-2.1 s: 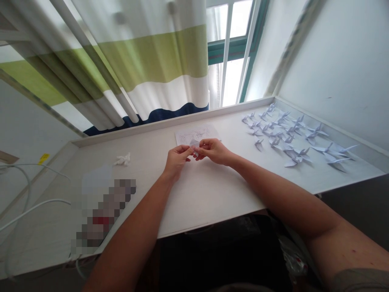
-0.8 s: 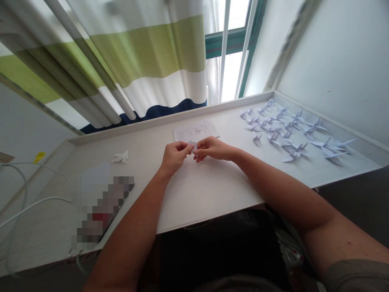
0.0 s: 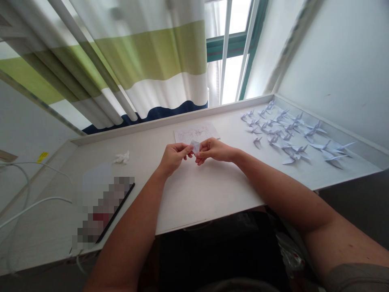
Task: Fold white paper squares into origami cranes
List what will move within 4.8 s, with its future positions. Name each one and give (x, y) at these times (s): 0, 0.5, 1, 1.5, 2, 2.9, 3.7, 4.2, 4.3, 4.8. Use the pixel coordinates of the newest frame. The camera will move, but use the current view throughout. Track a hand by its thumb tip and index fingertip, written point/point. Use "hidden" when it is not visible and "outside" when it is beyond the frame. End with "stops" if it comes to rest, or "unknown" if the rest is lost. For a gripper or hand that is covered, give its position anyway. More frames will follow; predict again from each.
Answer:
left hand: (196, 146)/(194, 152) (196, 148)/(194, 153) (199, 149)/(193, 155) (202, 149)/(202, 156) (206, 152)/(204, 158) (198, 144)/(198, 147) (199, 143)/(197, 144) (196, 144)/(193, 143) stops
right hand: (194, 158)/(200, 158) (193, 148)/(195, 157) (193, 150)/(197, 154) (194, 142)/(199, 147) (194, 145)/(198, 148) (195, 144)/(199, 147) (193, 143)/(197, 143) (194, 144)/(195, 141) (195, 143)/(194, 142) (194, 146)/(195, 144)

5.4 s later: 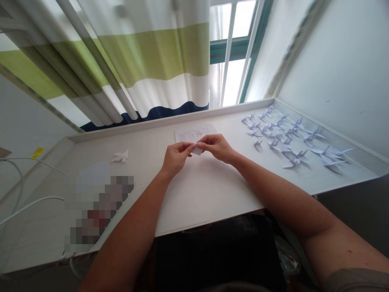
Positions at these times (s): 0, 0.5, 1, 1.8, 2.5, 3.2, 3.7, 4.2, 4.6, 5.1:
partly folded white origami paper: (198, 149) (198, 151) (199, 151) (197, 151) (190, 149) (194, 143) (194, 146) (196, 146) (197, 152) (196, 151)
left hand: (198, 145)/(196, 146) (198, 146)/(196, 147) (200, 151)/(197, 147) (199, 149)/(196, 146) (191, 144)/(189, 147) (195, 146)/(194, 141) (196, 149)/(194, 144) (197, 146)/(196, 149) (193, 152)/(196, 154) (196, 150)/(193, 147)
right hand: (195, 145)/(197, 147) (195, 149)/(195, 147) (195, 146)/(197, 148) (194, 146)/(196, 148) (194, 155)/(192, 156) (194, 149)/(198, 151) (195, 141)/(200, 144) (195, 147)/(203, 152) stops

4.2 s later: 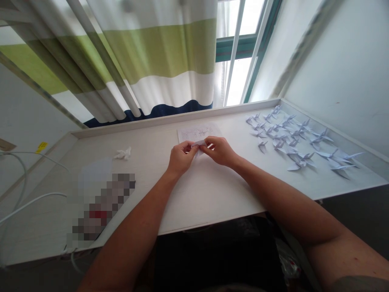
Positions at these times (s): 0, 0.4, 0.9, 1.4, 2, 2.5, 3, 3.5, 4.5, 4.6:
partly folded white origami paper: (199, 145) (200, 152) (199, 151) (198, 151) (201, 149) (201, 148) (200, 145) (191, 151) (195, 145) (195, 145)
left hand: (200, 145)/(199, 148) (196, 151)/(199, 153) (199, 149)/(197, 146) (202, 151)/(200, 145) (204, 148)/(202, 144) (203, 144)/(203, 147) (205, 148)/(203, 147) (198, 149)/(198, 149) (194, 148)/(193, 141) (197, 152)/(193, 146)
right hand: (198, 147)/(206, 152) (200, 151)/(207, 155) (199, 149)/(209, 152) (198, 148)/(198, 150) (199, 145)/(204, 148) (199, 145)/(205, 147) (201, 144)/(204, 145) (199, 160)/(193, 157) (197, 154)/(196, 149) (196, 154)/(196, 150)

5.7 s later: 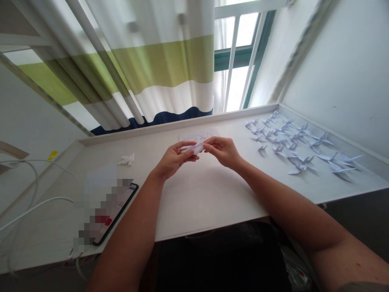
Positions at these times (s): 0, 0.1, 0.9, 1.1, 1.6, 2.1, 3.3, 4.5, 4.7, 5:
partly folded white origami paper: (197, 148) (198, 149) (199, 152) (201, 153) (203, 151) (199, 146) (203, 148) stops
left hand: (196, 151)/(196, 144) (196, 150)/(197, 145) (200, 152)/(198, 148) (204, 156)/(200, 149) (208, 152)/(202, 150) (200, 145)/(197, 145) (205, 148)/(201, 145) (204, 149)/(203, 149) (205, 149)/(203, 148) (202, 147)/(201, 150)

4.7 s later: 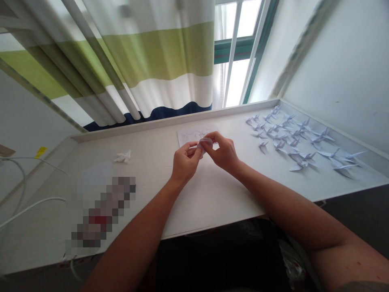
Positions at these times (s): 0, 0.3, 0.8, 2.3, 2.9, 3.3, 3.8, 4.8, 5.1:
partly folded white origami paper: (203, 144) (204, 146) (206, 144) (199, 145) (197, 146) (197, 147) (200, 153) stops
left hand: (205, 146)/(202, 145) (202, 143)/(200, 147) (204, 146)/(203, 145) (200, 143)/(195, 146) (200, 142)/(193, 148) (203, 144)/(197, 151) (208, 154)/(200, 157) stops
right hand: (202, 142)/(204, 143) (201, 144)/(204, 138) (201, 142)/(204, 142) (197, 147)/(199, 147) (196, 147)/(198, 149) (198, 144)/(200, 150) (196, 153)/(197, 154) (204, 148)/(201, 147) (200, 144)/(201, 145)

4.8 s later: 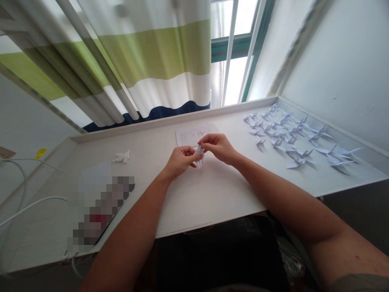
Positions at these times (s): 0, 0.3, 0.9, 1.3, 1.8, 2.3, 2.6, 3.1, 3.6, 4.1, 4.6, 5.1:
partly folded white origami paper: (199, 156) (197, 154) (198, 156) (194, 148) (194, 147) (195, 147) (197, 150) (199, 154) (200, 152) (200, 155) (200, 156) (202, 158)
left hand: (205, 156)/(198, 158) (204, 155)/(196, 157) (206, 154)/(196, 158) (195, 148)/(191, 153) (193, 149)/(191, 153) (195, 151)/(193, 157) (198, 150)/(195, 155) (207, 153)/(200, 158) (206, 155)/(200, 157) (205, 155)/(199, 157) (206, 157)/(201, 156) (208, 157)/(204, 158)
right hand: (201, 147)/(198, 146) (198, 143)/(199, 144) (195, 148)/(197, 153) (197, 143)/(202, 142) (195, 142)/(198, 145) (195, 143)/(199, 146) (197, 141)/(202, 144) (195, 148)/(199, 152) (203, 134)/(198, 143) (198, 142)/(199, 148) (196, 149)/(201, 155) (195, 147)/(201, 153)

